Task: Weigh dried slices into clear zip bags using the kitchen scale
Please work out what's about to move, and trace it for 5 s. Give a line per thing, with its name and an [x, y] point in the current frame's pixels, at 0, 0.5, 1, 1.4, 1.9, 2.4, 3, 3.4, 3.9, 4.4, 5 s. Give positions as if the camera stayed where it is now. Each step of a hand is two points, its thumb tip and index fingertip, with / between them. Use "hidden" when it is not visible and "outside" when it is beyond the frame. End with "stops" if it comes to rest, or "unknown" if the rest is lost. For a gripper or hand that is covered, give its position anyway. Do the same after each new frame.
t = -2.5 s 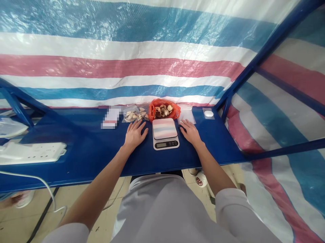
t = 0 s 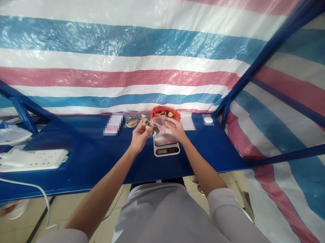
left hand: [152, 128]/[149, 128] [148, 126]/[144, 122] [159, 126]/[160, 124] [158, 119]/[158, 122] [158, 117]/[158, 120] [160, 119]/[158, 121] [161, 121]/[158, 124] [160, 121]/[157, 124] [161, 121]/[157, 125] [159, 121]/[155, 124] [156, 120]/[149, 123]
right hand: [164, 122]/[162, 117] [162, 123]/[161, 121] [158, 120]/[158, 119] [159, 119]/[158, 118] [158, 120]/[158, 118] [156, 125]/[156, 123] [158, 125]/[158, 126] [160, 124]/[161, 126] [159, 122]/[160, 124] unknown

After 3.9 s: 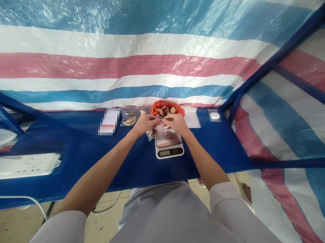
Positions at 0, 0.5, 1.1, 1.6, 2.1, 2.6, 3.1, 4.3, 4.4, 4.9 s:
clear zip bag for dried slices: [156, 129] [156, 128] [156, 126] [157, 122] [163, 116] [163, 106] [162, 99] [154, 99] [155, 99] [157, 100]
left hand: [163, 120]/[159, 125] [161, 119]/[156, 124] [158, 119]/[150, 122] [156, 119]/[152, 114] [159, 126]/[159, 120] [157, 111]/[156, 109] [158, 99]/[154, 97] unknown

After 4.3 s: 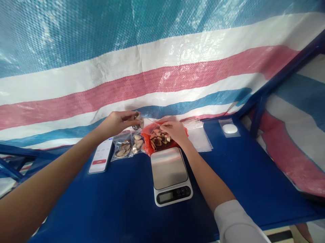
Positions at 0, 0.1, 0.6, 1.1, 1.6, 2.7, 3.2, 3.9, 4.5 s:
clear zip bag for dried slices: [147, 124] [147, 124] [150, 125] [150, 124] [150, 125] [147, 122] [146, 120] [144, 119] [154, 140]
right hand: [160, 127]/[160, 128] [160, 127]/[160, 128] [160, 127]/[160, 129] [162, 127]/[160, 130] [160, 128]/[160, 130] [164, 128]/[164, 132] [165, 126]/[162, 130] [163, 124]/[160, 124] [170, 137]/[171, 132]

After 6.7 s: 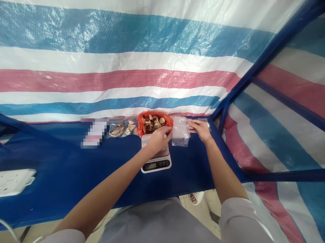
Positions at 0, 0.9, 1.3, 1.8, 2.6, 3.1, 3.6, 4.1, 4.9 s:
left hand: [173, 134]/[174, 131] [183, 144]/[181, 139] [183, 143]/[180, 137] [181, 143]/[179, 137] [156, 140]/[158, 136] [135, 147]/[136, 139] [137, 148]/[137, 138] [137, 148]/[137, 139] [133, 135]/[136, 127]
right hand: [187, 122]/[187, 122] [186, 119]/[186, 117] [179, 127]/[175, 124] [178, 127]/[175, 123] [178, 137]/[175, 133] [173, 143]/[171, 137] [173, 143]/[171, 136] [173, 143]/[171, 136] [174, 135]/[172, 130]

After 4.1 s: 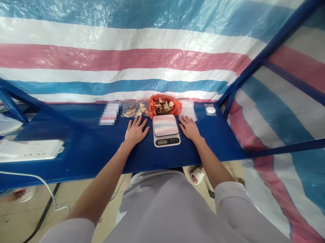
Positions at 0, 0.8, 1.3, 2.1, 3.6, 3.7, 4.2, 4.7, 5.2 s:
clear zip bag for dried slices: [142, 109] [141, 105] [142, 106] [137, 101] [155, 117] [156, 118] [153, 117] stops
left hand: [148, 127]/[146, 119] [143, 115]/[146, 108] [145, 113]/[149, 109] [138, 105]/[138, 100] [149, 115]/[146, 113] [155, 115]/[152, 113] [156, 108]/[154, 111] [156, 107]/[155, 111] [158, 109]/[156, 113]
right hand: [180, 124]/[178, 119] [181, 117]/[179, 113] [180, 117]/[178, 113] [182, 114]/[179, 111] [160, 110]/[160, 110] [158, 110]/[158, 110] [156, 110]/[155, 106] [156, 113]/[155, 110] [156, 113]/[157, 115]

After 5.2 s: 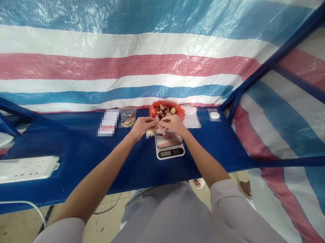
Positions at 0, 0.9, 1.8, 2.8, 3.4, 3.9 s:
clear zip bag for dried slices: [155, 129] [154, 128] [153, 125] [152, 119] [150, 119] [145, 116]
left hand: [161, 120]/[159, 123] [158, 121]/[154, 125] [152, 119]/[147, 121] [154, 126]/[153, 109] [149, 124]/[150, 112] [138, 120]/[136, 112]
right hand: [159, 123]/[159, 125] [165, 119]/[163, 122] [162, 117]/[160, 118] [157, 117]/[157, 119] [156, 116]/[156, 118] [148, 110]/[149, 113]

